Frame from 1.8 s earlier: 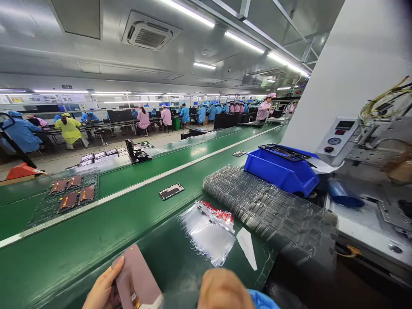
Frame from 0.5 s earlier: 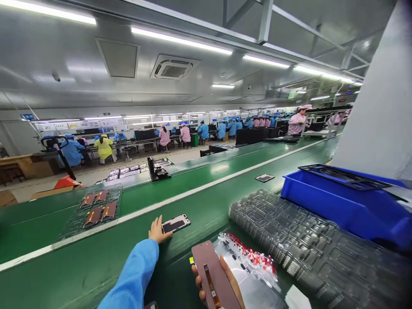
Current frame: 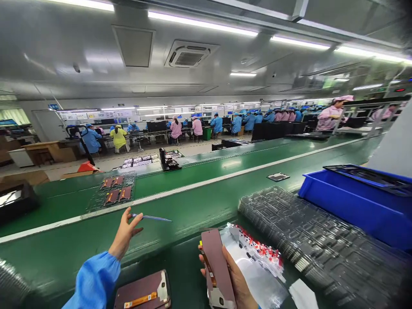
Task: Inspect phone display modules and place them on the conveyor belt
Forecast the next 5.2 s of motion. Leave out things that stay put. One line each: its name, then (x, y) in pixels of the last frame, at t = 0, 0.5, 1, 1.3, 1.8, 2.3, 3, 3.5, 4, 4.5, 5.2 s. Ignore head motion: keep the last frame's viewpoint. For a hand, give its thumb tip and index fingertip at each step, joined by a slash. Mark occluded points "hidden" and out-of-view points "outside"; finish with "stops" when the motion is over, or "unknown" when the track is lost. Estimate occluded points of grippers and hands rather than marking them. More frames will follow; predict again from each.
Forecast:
phone display module with pink backing: (218, 270) (193, 299) outside outside outside outside outside outside outside outside (164, 285)
blue-edged phone frame: (151, 218) outside outside outside outside outside outside outside outside outside (164, 287)
left hand: (142, 215)/(135, 208) outside/(148, 293) outside/(155, 295) outside/(162, 299) outside/(163, 299) outside/(166, 298) outside/(164, 303) unknown
right hand: (220, 247)/(206, 247) outside/(207, 266) outside/(187, 307) outside outside outside outside unknown

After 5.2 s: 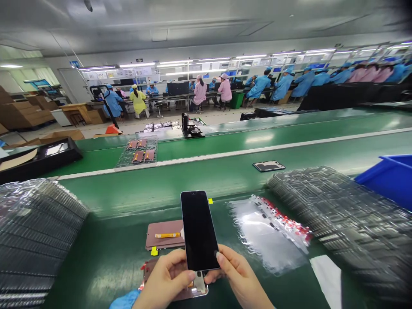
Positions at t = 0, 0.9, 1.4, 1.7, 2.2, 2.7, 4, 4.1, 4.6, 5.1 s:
phone display module with pink backing: (199, 230) (206, 228) (185, 247) (174, 265) (167, 199) (147, 188) (118, 194) stops
blue-edged phone frame: (199, 232) (206, 229) (185, 249) (174, 267) (167, 202) (147, 190) (119, 196) stops
phone display module with pink backing: (175, 280) (175, 280) (175, 280) (175, 280) (175, 280) (174, 270) (208, 280) (209, 283) (202, 274) (193, 245)
left hand: (198, 273)/(203, 260) (197, 268)/(195, 281) (168, 234)/(182, 227) (159, 227)/(175, 225) (156, 190)/(158, 187) (146, 187)/(144, 185) (214, 278)/(213, 277) (215, 283)/(213, 280) (198, 263)/(202, 267) (192, 214)/(190, 225)
right hand: (216, 252)/(202, 251) (223, 250)/(204, 255) (211, 268)/(201, 280) (207, 284)/(200, 298) (195, 268)/(190, 253) (196, 278)/(186, 268) (207, 244)/(207, 246) (206, 248)/(202, 250) (209, 274)/(198, 267) unknown

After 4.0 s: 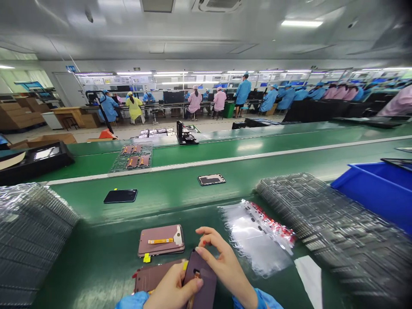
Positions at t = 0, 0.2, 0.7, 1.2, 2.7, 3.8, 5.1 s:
phone display module with pink backing: (200, 282) (200, 285) (194, 276) (187, 249) (228, 226) (199, 265) (191, 275)
blue-edged phone frame: (211, 179) (211, 179) (211, 179) (211, 179) (179, 182) (174, 270) (172, 262)
left hand: (206, 280)/(205, 280) (207, 285)/(205, 284) (190, 265)/(195, 270) (186, 218)/(183, 229) (172, 183)/(170, 178) (159, 287)/(172, 235) (182, 301)/(182, 238)
right hand: (199, 247)/(199, 250) (198, 251)/(195, 253) (201, 275)/(191, 269) unknown

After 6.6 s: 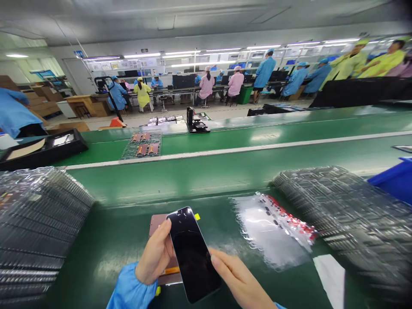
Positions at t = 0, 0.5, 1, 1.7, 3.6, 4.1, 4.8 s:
phone display module with pink backing: (194, 254) (195, 226) (207, 223) (161, 180) (133, 181) stops
blue-edged phone frame: (194, 256) (195, 227) (207, 225) (161, 182) (133, 183) stops
phone display module with pink backing: (171, 271) (171, 271) (171, 271) (171, 271) (209, 260) (201, 247) (185, 239)
left hand: (174, 220)/(183, 221) (200, 258)/(199, 258) (197, 254)/(190, 269) (156, 171)/(155, 171) unknown
right hand: (210, 260)/(198, 250) (216, 250)/(202, 248) (218, 244)/(206, 253) (186, 291)/(179, 266) (208, 238)/(205, 238) (195, 257)/(196, 257) (296, 222)/(287, 228)

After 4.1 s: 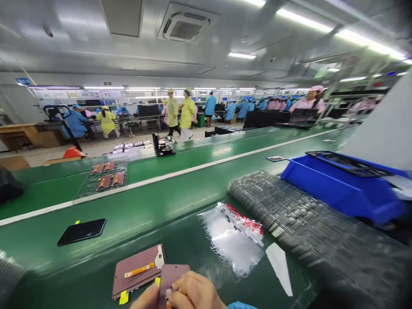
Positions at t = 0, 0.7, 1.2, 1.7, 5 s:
phone display module with pink backing: (173, 286) (159, 283) (152, 290) (148, 271) (140, 264)
clear protective film: hidden (211, 278) (216, 236) hidden hidden
right hand: (167, 301)/(169, 301) (242, 228)/(239, 235) (205, 248)/(209, 245) (158, 282)/(153, 260) (189, 299)/(183, 278)

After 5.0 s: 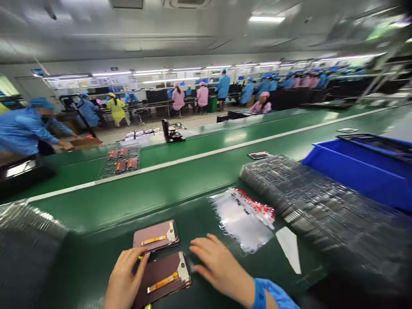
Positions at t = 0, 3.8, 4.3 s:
phone display module with pink backing: (162, 279) (189, 236) (179, 236)
right hand: (198, 263)/(193, 247) (187, 251)/(190, 258) (258, 284)/(245, 283)

